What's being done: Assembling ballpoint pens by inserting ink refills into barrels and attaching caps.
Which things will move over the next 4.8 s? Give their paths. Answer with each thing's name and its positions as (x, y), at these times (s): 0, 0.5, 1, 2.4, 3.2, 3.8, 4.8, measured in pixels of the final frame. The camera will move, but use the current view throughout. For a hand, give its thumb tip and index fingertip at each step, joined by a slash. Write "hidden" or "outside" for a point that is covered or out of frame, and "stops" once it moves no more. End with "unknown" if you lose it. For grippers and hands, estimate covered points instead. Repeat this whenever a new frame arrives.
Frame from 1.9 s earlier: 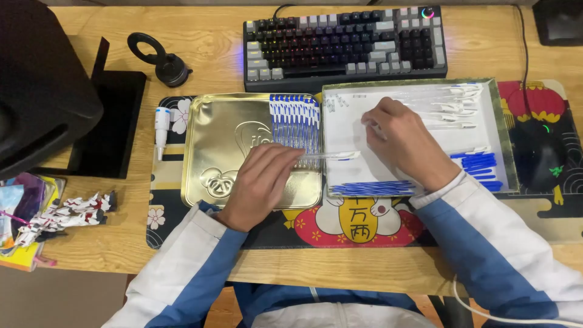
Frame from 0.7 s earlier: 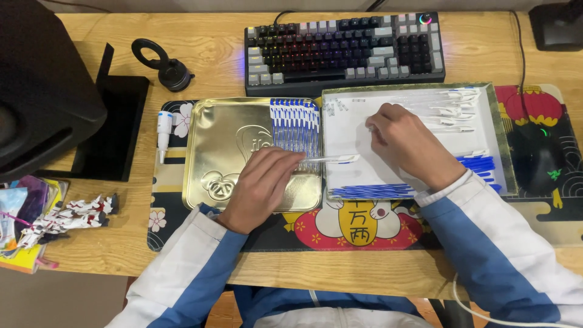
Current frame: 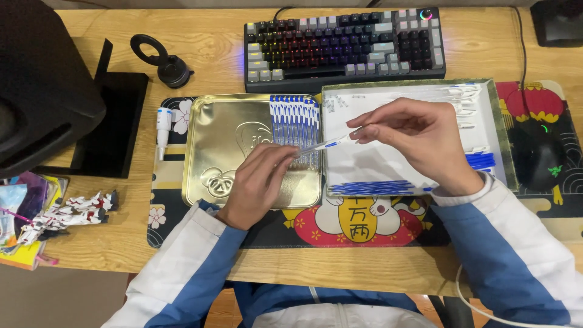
clear pen barrel with white clip: (318, 148) (318, 149) (320, 153) (319, 151) (320, 153) (322, 162) (326, 173)
thin blue ink refill: hidden hidden hidden (397, 150) (396, 147) (394, 161) (377, 170)
thin blue ink refill: hidden hidden hidden (399, 151) (405, 146) (405, 161) (424, 163)
left hand: (289, 161)/(299, 148) (289, 162)/(300, 151) (294, 164)/(305, 153) (293, 166)/(300, 152) (294, 166)/(304, 154) (302, 173)/(309, 161) (308, 183)/(316, 170)
right hand: (361, 131)/(361, 125) (353, 142)/(353, 130) (358, 171)/(348, 156) (387, 149)/(380, 143) (367, 171)/(345, 127) (392, 171)/(371, 161) (398, 171)/(392, 183)

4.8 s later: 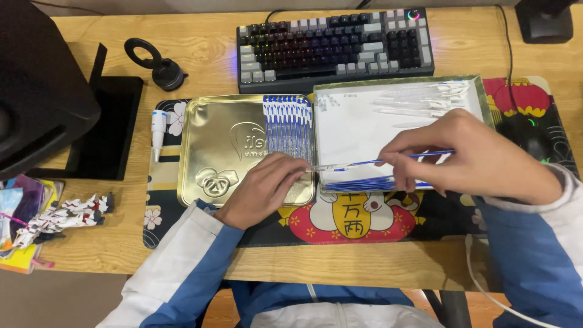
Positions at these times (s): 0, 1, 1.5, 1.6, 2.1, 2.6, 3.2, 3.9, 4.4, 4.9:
thin blue ink refill: (366, 163) (351, 168) hidden hidden hidden hidden hidden hidden hidden hidden
thin blue ink refill: (412, 156) (430, 210) (440, 238) (440, 238) (440, 238) (440, 238) (442, 240) hidden hidden hidden
black computer mouse with green logo: (527, 143) (527, 143) (527, 143) (527, 143) (527, 143) (512, 137) (521, 139) stops
right hand: (386, 163)/(381, 175) (378, 149)/(355, 154) (446, 102)/(434, 126) (447, 119)/(439, 131) (534, 149)/(569, 118) (504, 150)/(515, 118) (436, 218)/(449, 215) (536, 266)/(509, 254) unknown

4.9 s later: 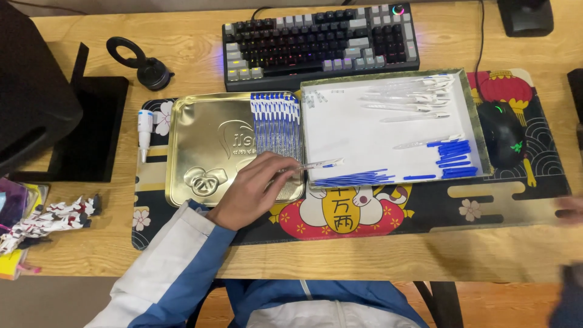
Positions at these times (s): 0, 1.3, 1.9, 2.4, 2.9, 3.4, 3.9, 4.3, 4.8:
blue pen plunger cap: hidden hidden hidden (368, 153) (366, 152) (367, 157) (357, 174) stops
black computer mouse with green logo: (502, 134) (502, 134) (502, 134) (502, 134) (502, 134) (502, 134) (502, 134) (501, 126) (497, 121)
right hand: (582, 189)/(549, 177) (453, 167)/(448, 154) (465, 169)/(462, 166) (379, 160)/(370, 148) (377, 154)/(368, 149) (376, 158)/(364, 154) (357, 182)/(339, 160) (489, 127)/(514, 94) (486, 133)/(502, 99)

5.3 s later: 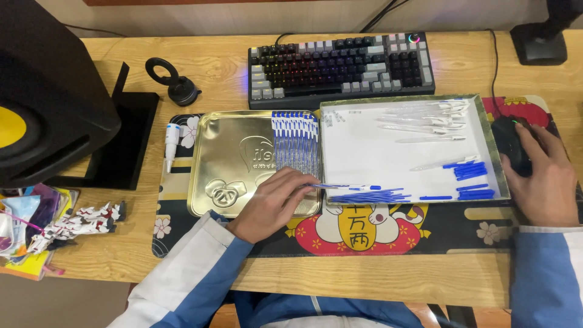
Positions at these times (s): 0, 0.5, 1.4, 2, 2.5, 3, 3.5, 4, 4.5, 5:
clear pen barrel with white clip: (332, 187) (331, 187) (332, 187) (331, 194) (333, 194) (338, 197) (338, 205) (341, 207) (339, 203) (298, 164)
blue pen plunger cap: (373, 188) (374, 187) (375, 188) (371, 199) (366, 199) (380, 200) (373, 212) (378, 214) (344, 177) (313, 144)
left hand: (310, 191)/(316, 181) (310, 192)/(316, 182) (310, 192)/(317, 183) (310, 195)/(318, 184) (311, 194)/(322, 187) (317, 202)/(327, 192) (318, 203)/(329, 194) (319, 205)/(329, 197) (325, 212)/(337, 197) (296, 180)/(300, 156)
right hand: (503, 156)/(519, 125) (507, 158)/(526, 124) (506, 149)/(528, 121) (381, 212)/(356, 196) (367, 203)/(357, 196) (352, 208)/(344, 197) (369, 208)/(338, 203) (354, 221)/(343, 204) (349, 211)/(338, 205) (369, 187)/(358, 151)

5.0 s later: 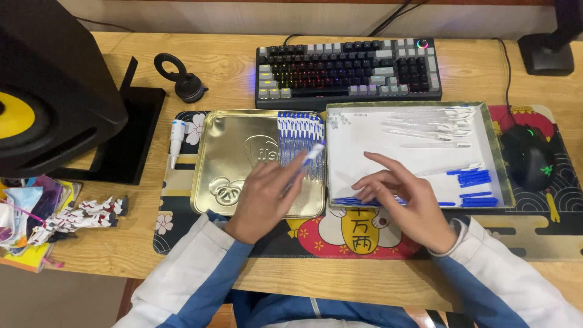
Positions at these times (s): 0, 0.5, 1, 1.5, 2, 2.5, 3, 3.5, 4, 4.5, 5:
clear pen barrel with white clip: (303, 165) (264, 160) (272, 157) (277, 155) (277, 153) stops
blue pen plunger cap: (320, 145) (272, 138) (277, 135) (277, 134) (276, 129) (275, 123) hidden hidden hidden hidden hidden
left hand: (301, 180)/(306, 156) (264, 163)/(263, 152) (275, 164)/(271, 155) (278, 165)/(276, 152) (284, 165)/(274, 147) (286, 161)/(273, 140) (286, 155)/(273, 134) (288, 151)/(272, 130) stops
right hand: (375, 190)/(364, 154) (386, 181)/(371, 153) (385, 179)/(370, 156) (387, 179)/(372, 161) (384, 177)/(370, 165) (383, 172)/(366, 177) (387, 172)/(368, 177) (384, 172)/(372, 175) (393, 173)/(388, 168) (395, 180)/(391, 169) (418, 167)/(417, 153)

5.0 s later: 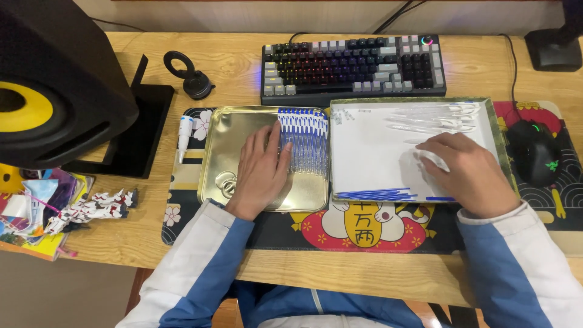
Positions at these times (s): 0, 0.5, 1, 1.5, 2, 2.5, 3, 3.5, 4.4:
clear pen barrel with white clip: (438, 142) (438, 142) (443, 142) (432, 144) (352, 189) (348, 176) stops
left hand: (288, 146)/(278, 121) (287, 147)/(279, 123) (286, 148)/(280, 125) (282, 146)/(280, 127) (335, 195)/(346, 182) (329, 184)/(333, 174) stops
right hand: (422, 161)/(421, 147) (433, 154)/(431, 150) (440, 145)/(441, 135) (424, 150)/(428, 142) (354, 195)/(347, 189) (359, 149)/(352, 128) (348, 158)/(343, 131) (347, 157)/(346, 129) (356, 154)/(349, 135)

